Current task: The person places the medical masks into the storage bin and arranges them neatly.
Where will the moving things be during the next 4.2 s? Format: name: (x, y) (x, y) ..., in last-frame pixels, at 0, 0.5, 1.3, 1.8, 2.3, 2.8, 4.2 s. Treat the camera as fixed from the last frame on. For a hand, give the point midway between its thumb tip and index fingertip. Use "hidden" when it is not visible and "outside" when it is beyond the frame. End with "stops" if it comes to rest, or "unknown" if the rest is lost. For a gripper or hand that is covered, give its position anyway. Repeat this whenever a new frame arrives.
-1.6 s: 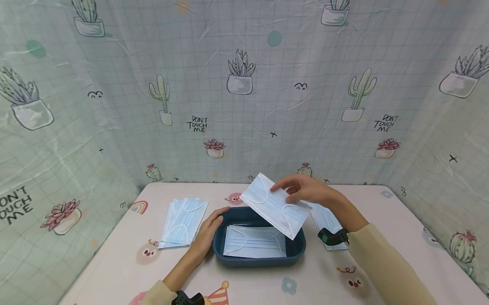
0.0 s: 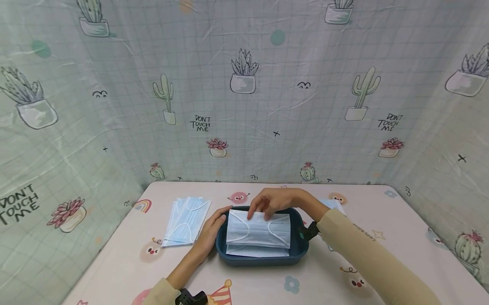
light blue medical mask: (258, 230) (260, 237) stops
right hand: (255, 222) (257, 229) (254, 230) (254, 232) (257, 228) (254, 224) (300, 201)

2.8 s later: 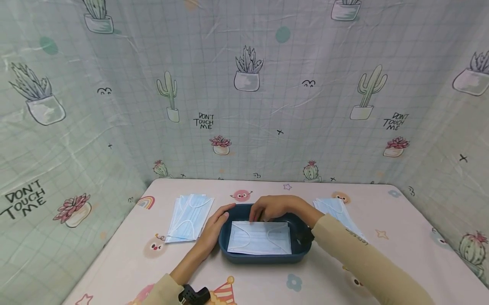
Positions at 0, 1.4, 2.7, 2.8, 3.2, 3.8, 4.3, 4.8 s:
light blue medical mask: (338, 213) (338, 213) (338, 213) (338, 213) (338, 213) (338, 213) (338, 213) (348, 215)
right hand: (257, 222) (303, 200) (344, 207) (345, 208) (344, 211) (344, 214) (343, 213) (344, 216)

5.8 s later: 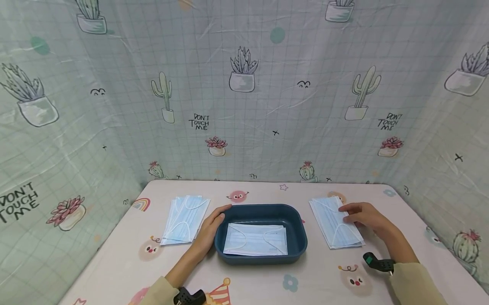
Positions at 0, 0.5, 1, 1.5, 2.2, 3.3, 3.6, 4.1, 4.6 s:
light blue medical mask: (336, 221) (336, 221) (336, 222) (336, 222) (336, 222) (335, 221) (335, 221) (338, 218) (342, 210)
right hand: (341, 215) (339, 217) (339, 218) (339, 217) (339, 217) (339, 216) (339, 217) (342, 211) (341, 200)

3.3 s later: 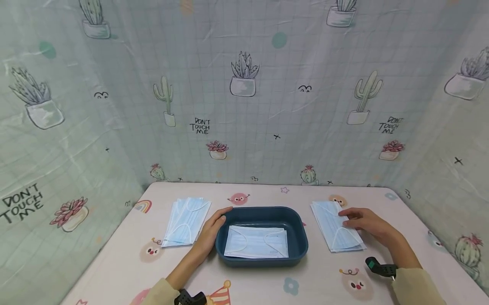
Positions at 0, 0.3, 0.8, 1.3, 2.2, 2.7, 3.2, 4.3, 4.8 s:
light blue medical mask: (337, 225) (337, 225) (340, 221) (343, 214) (338, 205) (332, 202) (314, 195) (286, 195) (283, 197)
right hand: (340, 219) (341, 220) (344, 214) (342, 203) (338, 195) (333, 192) (315, 186) (288, 188) (285, 189)

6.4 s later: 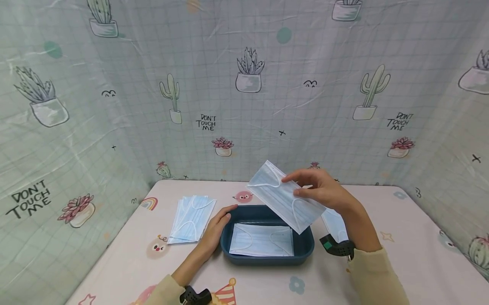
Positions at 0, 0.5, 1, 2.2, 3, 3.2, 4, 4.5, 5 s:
light blue medical mask: (286, 197) (285, 197) (275, 202) (264, 225) (263, 236) stops
right hand: (287, 189) (286, 188) (275, 193) (258, 213) (256, 227) stops

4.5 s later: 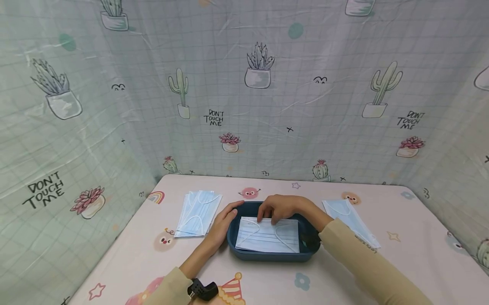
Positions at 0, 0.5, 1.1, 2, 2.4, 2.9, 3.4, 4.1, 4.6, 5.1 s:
right hand: (264, 225) (265, 225) (268, 223) (288, 205) (315, 200) (333, 200) (339, 202) (354, 210) (351, 213) (350, 214)

